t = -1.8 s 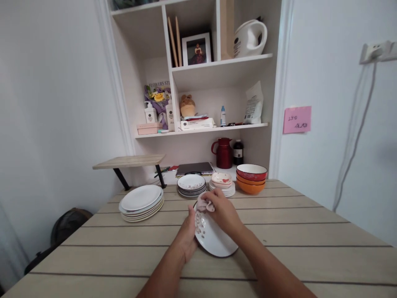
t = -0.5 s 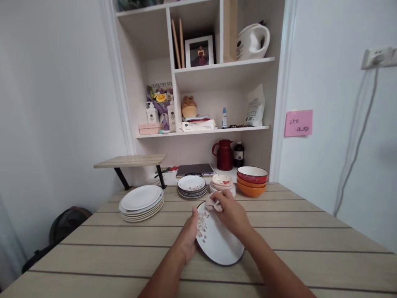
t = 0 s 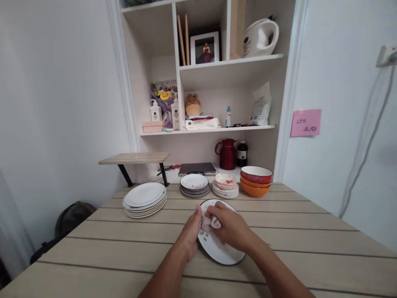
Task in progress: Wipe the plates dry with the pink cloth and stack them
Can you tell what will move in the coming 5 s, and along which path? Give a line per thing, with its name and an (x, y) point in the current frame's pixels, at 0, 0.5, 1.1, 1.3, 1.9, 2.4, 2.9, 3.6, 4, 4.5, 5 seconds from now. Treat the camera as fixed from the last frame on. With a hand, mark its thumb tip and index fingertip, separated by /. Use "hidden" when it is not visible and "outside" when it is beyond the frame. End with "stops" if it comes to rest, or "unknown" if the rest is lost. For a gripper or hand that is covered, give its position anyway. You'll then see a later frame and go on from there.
white floral plate with dark rim: (221, 233) (222, 237) (223, 236) (221, 233) (216, 227) (215, 225) (213, 221) (221, 232) (222, 235) stops
pink cloth: (211, 221) (209, 220) (228, 231) (211, 217) (228, 238) (221, 204) (208, 215) (212, 203) (218, 235) (218, 231) (225, 209)
right hand: (218, 228)/(211, 223) (213, 224)/(207, 217) (236, 237)/(228, 232) (219, 223)/(213, 217) (234, 243)/(225, 234) (226, 211)/(221, 204) (212, 220)/(209, 213) (215, 210)/(211, 202) (224, 240)/(217, 231) (223, 236)/(215, 227) (229, 215)/(224, 207)

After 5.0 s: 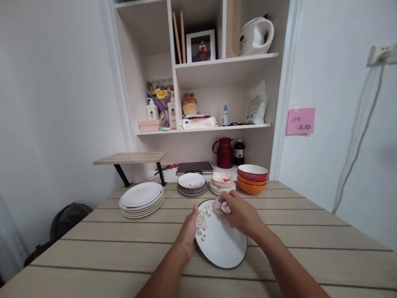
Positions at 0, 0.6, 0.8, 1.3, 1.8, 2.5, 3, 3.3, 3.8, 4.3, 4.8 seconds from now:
white floral plate with dark rim: (221, 234) (219, 233) (221, 235) (220, 234) (221, 235) (210, 222) (194, 213) (190, 211) (201, 209) (215, 205) (198, 227)
pink cloth: (222, 207) (206, 217) (218, 204) (209, 241) (225, 215) (205, 219) (196, 207) (192, 206) (202, 204) (213, 203) (202, 217)
left hand: (200, 206)/(212, 208) (198, 204)/(212, 210) (200, 205)/(214, 209) (198, 204)/(215, 214) (199, 206)/(213, 209) (191, 204)/(204, 203) (187, 207)/(188, 203) (184, 207)/(185, 203) (195, 207)/(193, 201) (189, 206)/(184, 199) (205, 215)/(201, 204)
right hand: (226, 212)/(221, 205) (207, 224)/(203, 215) (221, 210)/(217, 203) (213, 249)/(205, 238) (229, 217)/(224, 210) (213, 226)/(202, 214) (216, 202)/(218, 186) (212, 202)/(204, 206) (205, 211)/(205, 205) (217, 210)/(218, 198) (208, 227)/(201, 213)

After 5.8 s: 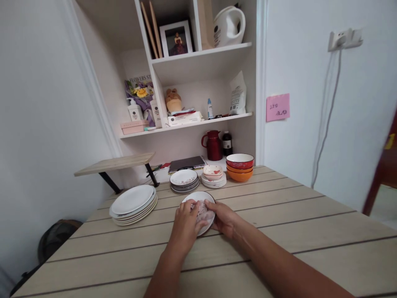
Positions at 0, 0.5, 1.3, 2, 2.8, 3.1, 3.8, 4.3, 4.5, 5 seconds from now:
white floral plate with dark rim: (197, 214) (194, 212) (192, 216) (199, 205) (195, 218) (199, 205) (198, 207) (199, 207) (198, 209) (197, 210)
pink cloth: (203, 214) (184, 202) (179, 203) (188, 210) (192, 213) (189, 211) (201, 212) (200, 209) (202, 209) (186, 201)
left hand: (203, 221)/(202, 204) (181, 208)/(181, 200) (179, 206)/(176, 201) (186, 213)/(188, 210) (187, 206)/(188, 208) (180, 205)/(181, 209) (196, 211)/(203, 208) (203, 218)/(203, 210) (203, 219)/(206, 209) (187, 206)/(186, 200)
right hand: (204, 202)/(202, 204) (206, 197)/(203, 197) (201, 196)/(195, 197) (210, 192)/(205, 194) (202, 198)/(197, 199) (211, 193)/(206, 196) (211, 193)/(205, 196) (211, 193)/(207, 192) (208, 194)/(204, 193) (208, 193)/(204, 195)

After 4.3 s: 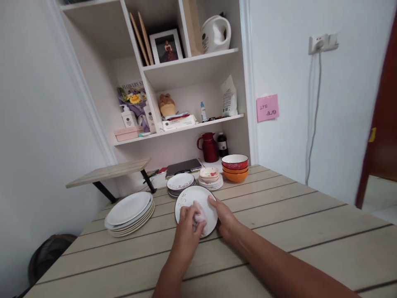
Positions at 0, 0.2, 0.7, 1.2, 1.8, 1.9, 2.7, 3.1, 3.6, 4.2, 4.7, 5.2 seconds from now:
white floral plate with dark rim: (197, 212) (196, 214) (196, 215) (187, 231) (189, 224) (188, 225) (190, 220) (190, 226) (191, 219) (191, 227) (190, 230) (194, 215)
pink cloth: (198, 214) (199, 214) (183, 207) (182, 205) (203, 213) (200, 211) (196, 211) (179, 211) (203, 209) (194, 213) (180, 215) (195, 213)
left hand: (202, 223)/(201, 215) (201, 224)/(204, 214) (185, 212)/(184, 205) (186, 210)/(185, 203) (206, 221)/(207, 214) (201, 217)/(201, 210) (199, 217)/(199, 208) (177, 209)/(175, 204) (210, 223)/(212, 213) (194, 220)/(195, 206) (179, 217)/(179, 209) (196, 224)/(198, 207)
right hand: (208, 197)/(204, 196) (205, 198)/(201, 197) (206, 197)/(201, 199) (195, 204)/(190, 206) (198, 203)/(196, 205) (197, 202)/(194, 204) (201, 201)/(197, 201) (198, 203)/(194, 204) (202, 205)/(199, 207) (198, 207)/(196, 206) (197, 209)/(195, 209) (206, 201)/(200, 202)

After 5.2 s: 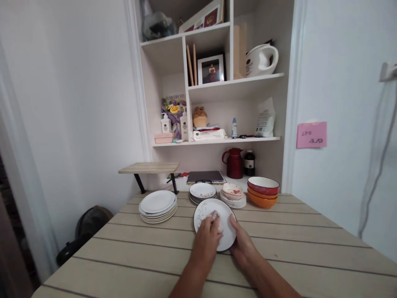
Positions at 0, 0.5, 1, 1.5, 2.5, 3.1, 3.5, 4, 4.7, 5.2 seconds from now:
white floral plate with dark rim: (215, 224) (215, 226) (209, 234) (218, 223) (208, 239) (224, 219) (219, 220) (220, 221) (211, 239) (213, 231)
pink cloth: (216, 223) (219, 225) (216, 222) (222, 229) (199, 214) (229, 228) (215, 225) (221, 228) (203, 218) (221, 230)
left hand: (216, 233)/(220, 217) (219, 236)/(224, 221) (213, 228)/(216, 215) (222, 238)/(229, 233) (201, 224)/(203, 213) (227, 240)/(237, 233) (209, 229)/(215, 221) (214, 232)/(222, 222) (194, 222)/(198, 214) (217, 231)/(222, 226)
right hand: (229, 214)/(222, 213) (228, 214)/(220, 215) (223, 216)/(212, 218) (233, 212)/(221, 216) (219, 220)/(212, 221) (236, 212)/(226, 215) (235, 209)/(228, 208) (234, 209)/(227, 208) (219, 218)/(212, 219) (225, 215)/(218, 218)

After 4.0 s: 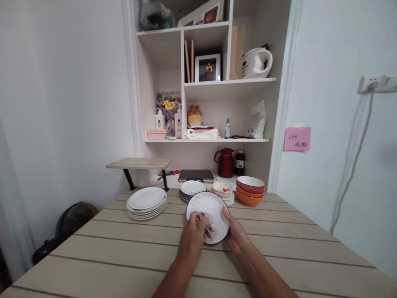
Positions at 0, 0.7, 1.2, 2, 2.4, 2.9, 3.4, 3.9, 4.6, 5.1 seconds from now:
white floral plate with dark rim: (208, 218) (198, 235) (200, 228) (208, 220) (207, 224) (207, 227) (208, 230) stops
pink cloth: (208, 224) (192, 215) (208, 227) (200, 209) (202, 214) (200, 219) (201, 222) (195, 224) (214, 219) (205, 216)
left hand: (201, 229)/(210, 219) (182, 219)/(187, 211) (204, 228)/(209, 223) (185, 210)/(177, 199) (192, 213)/(199, 207) (200, 230)/(202, 215) (202, 232)/(198, 213) (203, 233)/(199, 215) (199, 219)/(198, 211) (194, 215)/(202, 212)
right hand: (222, 206)/(216, 205) (206, 215)/(201, 216) (213, 213)/(206, 215) (220, 211)/(211, 211) (220, 210)/(209, 214) (218, 211)/(215, 211) unknown

